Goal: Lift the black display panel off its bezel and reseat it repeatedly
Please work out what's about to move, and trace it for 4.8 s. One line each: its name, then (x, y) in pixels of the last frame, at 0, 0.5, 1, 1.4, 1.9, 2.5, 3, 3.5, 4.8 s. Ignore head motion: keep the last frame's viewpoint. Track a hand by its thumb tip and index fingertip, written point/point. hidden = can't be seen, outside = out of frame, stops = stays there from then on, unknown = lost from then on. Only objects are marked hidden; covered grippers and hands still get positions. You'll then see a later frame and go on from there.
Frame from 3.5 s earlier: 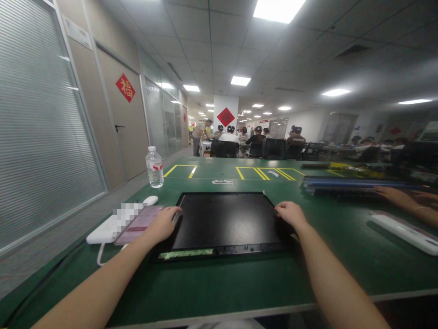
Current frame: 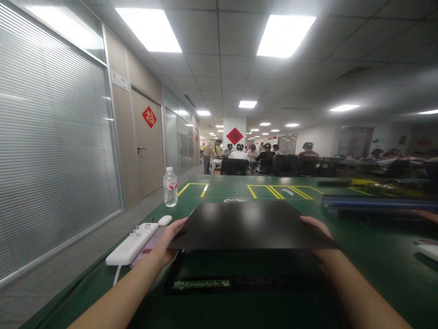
black display panel: (248, 224) (289, 207) (308, 220) (311, 224) (311, 225) (310, 222) (309, 220) hidden (305, 218)
left hand: (190, 220)/(197, 219) (196, 241)/(198, 227) (180, 247)/(198, 235) (178, 247)/(197, 234) (179, 246)/(197, 237) (182, 248)/(199, 238) (183, 248)/(200, 241) (184, 248)/(200, 241) (188, 249)/(204, 245)
right hand: (300, 217)/(295, 222) (323, 214)/(325, 214) (338, 221)/(344, 222) (339, 222)/(346, 223) (332, 225)/(338, 226) (329, 232)/(334, 232) (327, 229)/(332, 229) unknown

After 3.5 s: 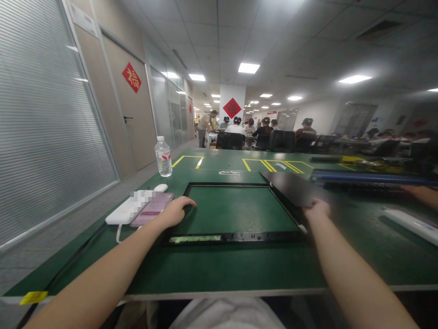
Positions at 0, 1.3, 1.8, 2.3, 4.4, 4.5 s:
black display panel: hidden (293, 189) (289, 184) (285, 178) (230, 191) (230, 191)
left hand: (180, 212)/(195, 207) (184, 213)/(199, 210) (186, 213)/(199, 210) (187, 205)/(196, 201) (181, 191)/(181, 187) (182, 189)/(181, 187)

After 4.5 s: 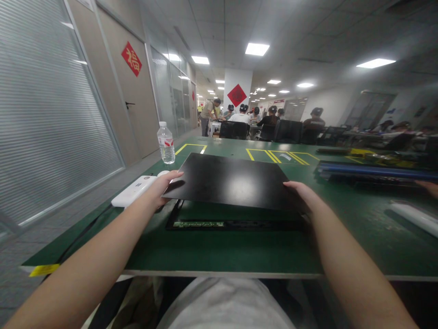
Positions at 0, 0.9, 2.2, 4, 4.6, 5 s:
black display panel: (233, 179) (239, 184) (240, 189) (236, 191) (237, 190) (237, 187)
left hand: (184, 175)/(184, 173) (197, 189)/(193, 178) (196, 192)/(193, 184) (193, 185)/(190, 180) (193, 183)/(190, 180) (194, 181)/(190, 177)

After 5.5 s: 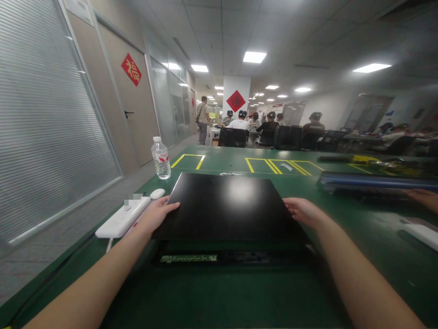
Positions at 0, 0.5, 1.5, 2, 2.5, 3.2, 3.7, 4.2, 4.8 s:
black display panel: (227, 206) (228, 208) (230, 212) stops
left hand: (183, 205)/(181, 199) (178, 203)/(179, 198) (182, 208)/(178, 202) (186, 211)/(180, 204) (185, 211)/(181, 204) (185, 212)/(185, 202) (187, 214)/(187, 203) (188, 214)/(186, 203) (188, 215)/(190, 206)

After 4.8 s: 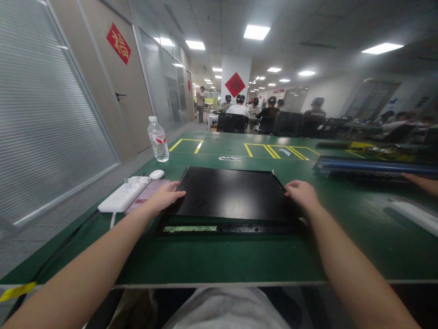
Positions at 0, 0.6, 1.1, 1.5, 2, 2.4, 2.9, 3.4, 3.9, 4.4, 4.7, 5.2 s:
left hand: (188, 193)/(190, 186) (190, 193)/(190, 185) (189, 193)/(190, 185) (188, 193)/(189, 183) (189, 190)/(188, 180) (187, 194)/(187, 187) (187, 196)/(184, 191) (186, 197)/(183, 190) (189, 201)/(187, 186) (182, 224)/(198, 200) stops
right hand: (288, 190)/(285, 189) (289, 191)/(284, 189) (287, 190)/(283, 189) (287, 190)/(283, 189) (288, 190)/(284, 189) (288, 190)/(284, 189) (287, 190)/(284, 189) (287, 190)/(283, 189) (287, 190)/(283, 190) (285, 190)/(280, 187) (279, 194)/(273, 192) (279, 194)/(273, 192)

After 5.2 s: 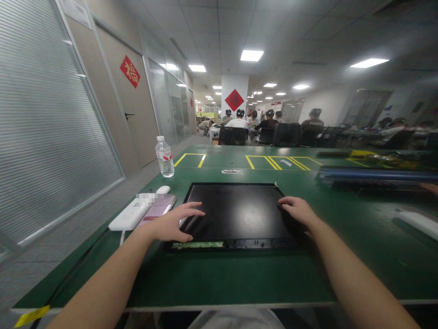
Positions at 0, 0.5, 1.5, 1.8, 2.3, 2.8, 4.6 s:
left hand: (189, 239)/(205, 215) (195, 214)/(195, 203) (192, 213)/(195, 207) (192, 212)/(194, 207) stops
right hand: (283, 206)/(278, 204) (312, 211)/(307, 207) unknown

